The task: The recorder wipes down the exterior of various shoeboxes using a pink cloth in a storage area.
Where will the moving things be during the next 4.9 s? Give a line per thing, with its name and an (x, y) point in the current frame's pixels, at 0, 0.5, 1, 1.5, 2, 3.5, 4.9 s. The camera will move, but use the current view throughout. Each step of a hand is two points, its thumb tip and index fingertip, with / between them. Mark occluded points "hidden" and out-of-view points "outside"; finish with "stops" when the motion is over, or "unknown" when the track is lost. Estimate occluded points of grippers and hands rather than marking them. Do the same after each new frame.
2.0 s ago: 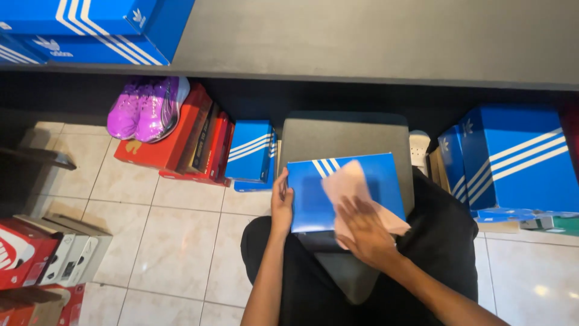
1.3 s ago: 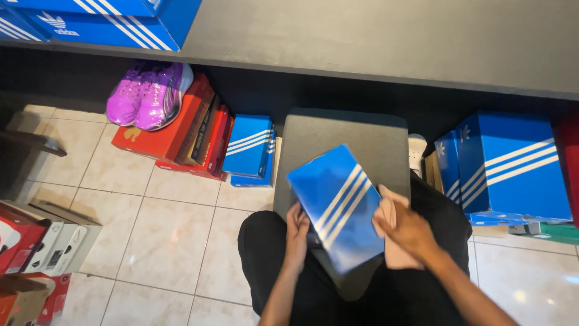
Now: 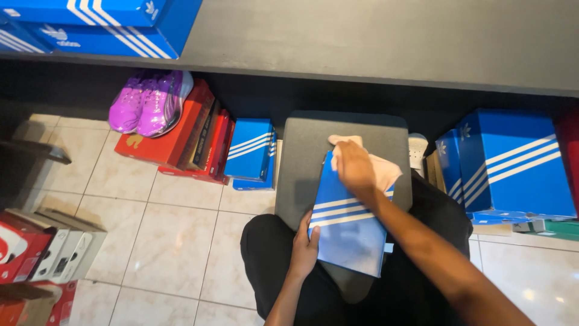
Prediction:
blue Adidas shoebox: (352, 215) (353, 207) (327, 194) (356, 197) (356, 194) (356, 205) (359, 204)
pink cloth: (371, 166) (396, 163) (388, 225) (406, 151) (335, 191) (366, 238) (373, 155)
left hand: (317, 226)/(313, 210) (321, 230)/(314, 215) (321, 237)/(306, 227) (297, 220)/(295, 205) (301, 212)/(294, 200) (320, 216)/(315, 204) (326, 221)/(317, 204)
right hand: (348, 156)/(339, 160) (380, 160)/(391, 149) (383, 219)/(384, 214) (399, 174)/(404, 158) (317, 217)/(314, 195) (340, 259)/(343, 229) (346, 147)/(359, 148)

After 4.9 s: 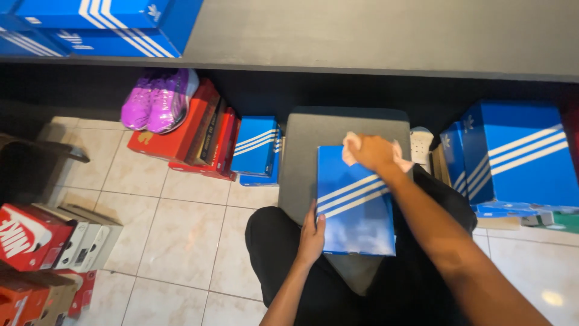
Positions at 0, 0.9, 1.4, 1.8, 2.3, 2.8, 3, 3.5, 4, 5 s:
blue Adidas shoebox: (355, 199) (359, 195) (342, 166) (349, 178) (348, 168) (345, 183) (349, 194) (347, 194) (351, 200) (323, 204)
pink cloth: (371, 152) (375, 244) (401, 169) (396, 199) (326, 205) (398, 187) (397, 256) (404, 232) (377, 228) (304, 182)
left hand: (322, 215)/(314, 199) (339, 160)/(339, 140) (308, 174)/(288, 164) (350, 235)/(326, 226) (328, 238)/(328, 238) (314, 216)/(303, 205) (303, 173)/(300, 160) (327, 168)/(322, 152) (310, 225)/(320, 212) (259, 220)/(258, 205)
right hand: (344, 145)/(358, 145) (366, 265)/(353, 245) (389, 162)/(391, 152) (380, 210)/(389, 196) (314, 196)/(302, 180) (388, 156)/(400, 170) (394, 235)/(403, 249) (421, 221)/(415, 218) (372, 228)/(363, 217) (315, 179)/(307, 184)

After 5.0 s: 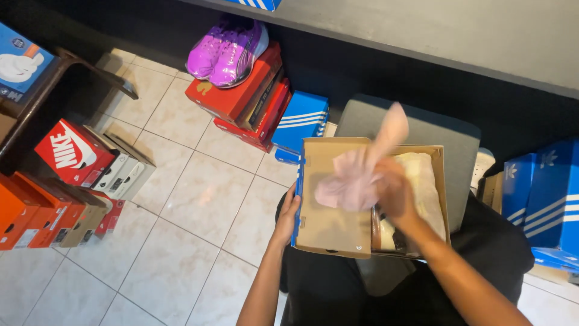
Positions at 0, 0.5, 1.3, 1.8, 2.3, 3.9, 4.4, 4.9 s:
pink cloth: (359, 172) (315, 167) (340, 153) (319, 230) (323, 179) (362, 211) (347, 168) (418, 216)
left hand: (302, 197)/(302, 182) (296, 196)/(299, 182) (297, 200)/(298, 184) (288, 201)/(297, 185) (295, 202)/(297, 186) (295, 201)/(297, 188) (293, 199)/(296, 189) (304, 207)/(301, 184)
right hand: (372, 172)/(361, 174) (315, 180)/(316, 180) (335, 177)/(330, 161) (319, 234)/(314, 217) (314, 196)/(304, 176) (377, 223)/(343, 212) (331, 177)/(330, 160) (429, 238)/(419, 226)

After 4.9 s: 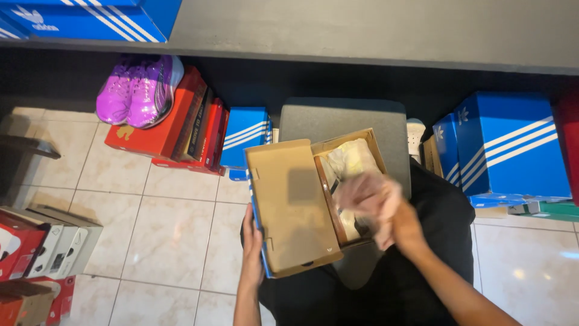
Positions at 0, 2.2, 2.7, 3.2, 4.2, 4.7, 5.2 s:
blue Adidas shoebox: (318, 203) (365, 161) outside outside outside hidden hidden
pink cloth: (369, 201) hidden outside outside outside (375, 162) (347, 182)
right hand: (383, 219)/(373, 209) (421, 162)/(406, 156) outside outside outside (379, 178)/(379, 158) (339, 198)/(327, 176)

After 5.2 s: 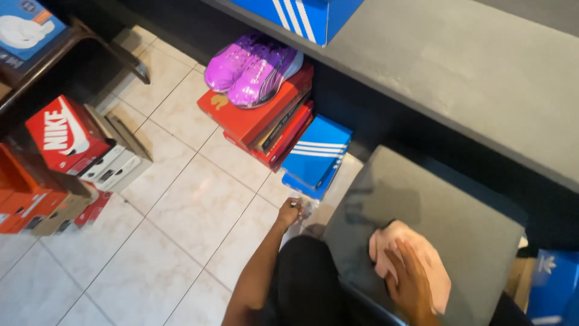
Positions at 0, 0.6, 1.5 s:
pink cloth: (410, 263) (407, 250) (418, 266)
blue Adidas shoebox: (318, 151) (318, 151) (258, 231)
left hand: (300, 200)/(299, 199) (299, 175)/(296, 177) (218, 253)/(218, 239)
right hand: (392, 272)/(391, 245) (395, 264)/(390, 252) (429, 272)/(422, 268)

